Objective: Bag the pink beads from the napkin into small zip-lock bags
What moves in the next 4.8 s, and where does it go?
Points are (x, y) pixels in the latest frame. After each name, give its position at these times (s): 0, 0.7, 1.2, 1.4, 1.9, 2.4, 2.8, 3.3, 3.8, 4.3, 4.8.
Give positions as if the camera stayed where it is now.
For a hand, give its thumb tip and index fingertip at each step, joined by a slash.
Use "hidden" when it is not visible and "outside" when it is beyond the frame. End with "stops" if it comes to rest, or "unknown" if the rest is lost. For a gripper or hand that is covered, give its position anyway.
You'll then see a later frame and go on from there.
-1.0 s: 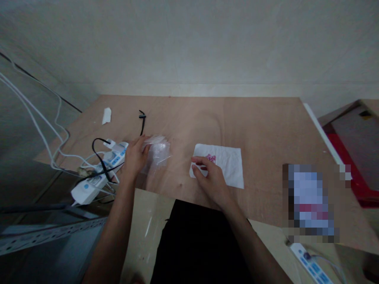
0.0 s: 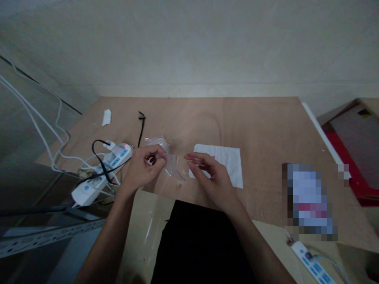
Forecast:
small clear zip-lock bag: (171, 166) (192, 175) (192, 179) (191, 180) (199, 192) (187, 193) (187, 186) (184, 182) (200, 172) (201, 171) (213, 172)
pinch of pink beads: hidden hidden hidden hidden hidden hidden hidden (213, 154) (199, 166) (208, 174) (217, 183)
left hand: (162, 158)/(164, 162) (186, 164)/(179, 174) (190, 166)/(184, 174) (183, 163)/(179, 171) (210, 198)/(209, 186) (202, 200)/(194, 185) (199, 190)/(193, 178) (197, 186)/(190, 177) (215, 180)/(206, 161) (220, 178)/(202, 161) (207, 166)/(204, 169)
right hand: (190, 164)/(186, 157) (212, 175)/(220, 174) (202, 182)/(198, 171) (199, 191)/(199, 171) (202, 193)/(197, 187) (213, 158)/(209, 160) (213, 156)/(210, 158) (214, 154)/(214, 158) (199, 176)/(196, 177) (202, 184)/(199, 177) (221, 168)/(216, 159)

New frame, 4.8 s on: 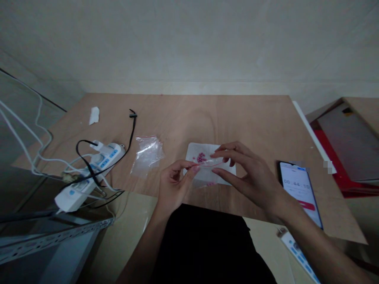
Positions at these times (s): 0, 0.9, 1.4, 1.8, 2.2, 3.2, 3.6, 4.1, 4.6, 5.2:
small clear zip-lock bag: (207, 173) (212, 176) (210, 178) (219, 183) (225, 182) (243, 166) (251, 160) stops
small clear zip-lock bag: hidden hidden hidden hidden hidden (171, 159) (190, 174) (188, 186) (182, 190) (181, 188)
pinch of pink beads: (210, 185) hidden hidden hidden hidden hidden (251, 169) stops
left hand: (200, 166)/(198, 169) (211, 170)/(209, 171) (214, 174)/(214, 173) (215, 174)/(215, 177) (208, 176)/(207, 179) (163, 150)/(165, 150) (187, 163)/(188, 163) (206, 196)/(200, 168) (200, 193)/(192, 183) (195, 191)/(189, 183)
right hand: (215, 169)/(209, 159) (217, 170)/(217, 171) (213, 175)/(211, 175) (220, 176)/(217, 178) (232, 170)/(227, 170) (216, 149)/(210, 146) (198, 170)/(195, 174) (194, 189)/(194, 185) (214, 168)/(209, 162) (211, 163)/(205, 162)

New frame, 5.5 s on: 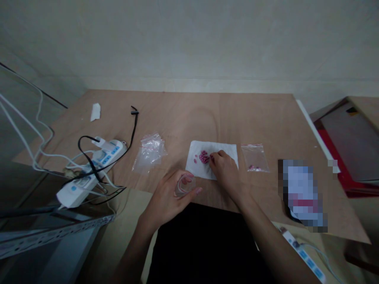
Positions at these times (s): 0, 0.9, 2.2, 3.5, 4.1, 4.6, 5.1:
small clear zip-lock bag: (185, 185) (184, 185) (207, 184) (214, 179) (213, 179) (213, 182) (216, 183)
pinch of pink beads: (211, 159) (216, 165) (208, 193) hidden hidden hidden hidden
left hand: (199, 188)/(192, 180) (199, 187)/(192, 178) (199, 172)/(197, 173) (204, 176)/(202, 177) (206, 177)/(207, 179) (212, 180)/(213, 179) (216, 180)/(215, 181)
right hand: (213, 158)/(210, 160) (216, 164)/(212, 166) (220, 182)/(215, 184) (225, 177)/(225, 177) (218, 177)/(217, 177) (215, 180)/(214, 182) (218, 182)/(218, 181)

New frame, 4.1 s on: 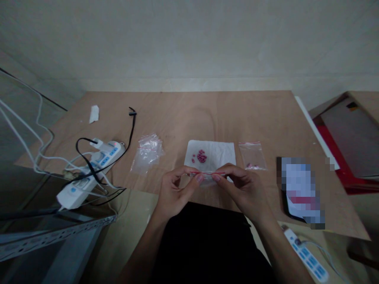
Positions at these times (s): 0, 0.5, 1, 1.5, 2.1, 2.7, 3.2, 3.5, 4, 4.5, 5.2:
small clear zip-lock bag: (207, 178) (206, 182) (209, 183) (213, 183) (249, 154) stops
small clear zip-lock bag: hidden hidden hidden hidden (148, 149) (148, 150) (155, 151) (183, 169) (191, 176) (205, 185) (171, 183)
left hand: (202, 177)/(203, 178) (208, 180)/(209, 179) (212, 179)/(211, 180) (207, 180)/(208, 183) (153, 156)/(136, 149) (141, 155)/(140, 154) (144, 157)/(150, 157) (177, 165)/(176, 173) (183, 168)/(181, 171) (218, 203)/(210, 162) (191, 183)/(179, 178)
right hand: (213, 177)/(212, 177) (211, 179)/(209, 182) (213, 182)/(213, 181) (220, 175)/(212, 180) (267, 140)/(273, 136) (243, 154)/(240, 150) (226, 160)/(221, 156) (205, 166)/(199, 158) (200, 174)/(204, 168) (209, 183)/(202, 182) (196, 161)/(192, 158)

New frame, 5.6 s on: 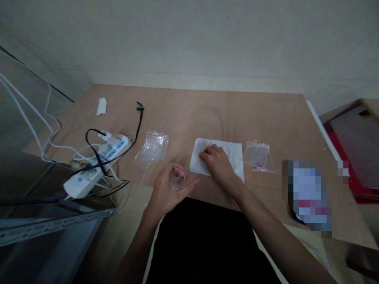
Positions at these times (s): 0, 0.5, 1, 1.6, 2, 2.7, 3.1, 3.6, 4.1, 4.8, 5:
small clear zip-lock bag: (178, 177) (182, 174) (189, 175) (191, 173) (201, 170) (214, 171) (215, 176) (218, 175) (215, 177) (222, 178) (234, 165)
pinch of pink beads: hidden (196, 157) (201, 154) (192, 167) hidden hidden hidden hidden hidden hidden (230, 180)
left hand: (195, 179)/(184, 172) (198, 177)/(187, 170) (203, 178)/(194, 171) (207, 178)/(196, 166) (213, 181)/(202, 158) (207, 165)/(204, 170) (213, 169)/(212, 170) (216, 171)/(213, 173) (217, 175)/(215, 175) (219, 173)/(219, 174) (195, 157)/(198, 159)
right hand: (204, 157)/(200, 160) (196, 158)/(192, 157) (201, 157)/(194, 158) (191, 167)/(187, 169) (208, 171)/(206, 176) (222, 167)/(223, 171) (216, 172)/(216, 172) (222, 171)/(224, 173) (217, 175)/(217, 177) (224, 169)/(221, 173) (247, 154)/(241, 151)

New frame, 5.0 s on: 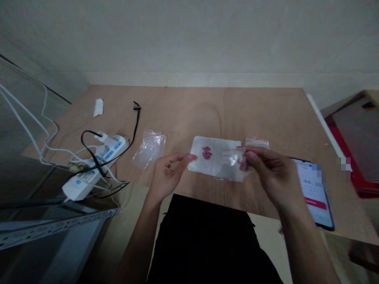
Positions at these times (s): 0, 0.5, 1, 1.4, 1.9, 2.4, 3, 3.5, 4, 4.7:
small clear zip-lock bag: (231, 163) (256, 153) stops
small clear zip-lock bag: hidden (152, 145) (150, 146) (184, 166) (192, 176) (188, 175) (187, 175) (188, 173) (194, 172) (202, 173)
pinch of pink beads: (227, 178) (257, 163) hidden hidden hidden hidden hidden hidden hidden hidden
pinch of pink beads: hidden hidden hidden hidden hidden hidden (207, 150) (205, 153) (192, 166) (200, 182)
left hand: (191, 156)/(194, 158) (156, 151)/(146, 142) (158, 153)/(141, 138) (198, 173)/(185, 149) (204, 182)/(200, 160) (204, 179)/(197, 166) (203, 180)/(197, 168) (204, 177)/(195, 167) (210, 178)/(202, 164) (198, 164)/(195, 164)
right hand: (244, 152)/(238, 149) (277, 139)/(285, 131) (254, 147)/(255, 137) (199, 161)/(192, 159) (194, 180)/(190, 174) (212, 154)/(207, 150) (209, 151)/(207, 153) (206, 154)/(205, 154) (193, 171)/(189, 172) (216, 167)/(211, 168)

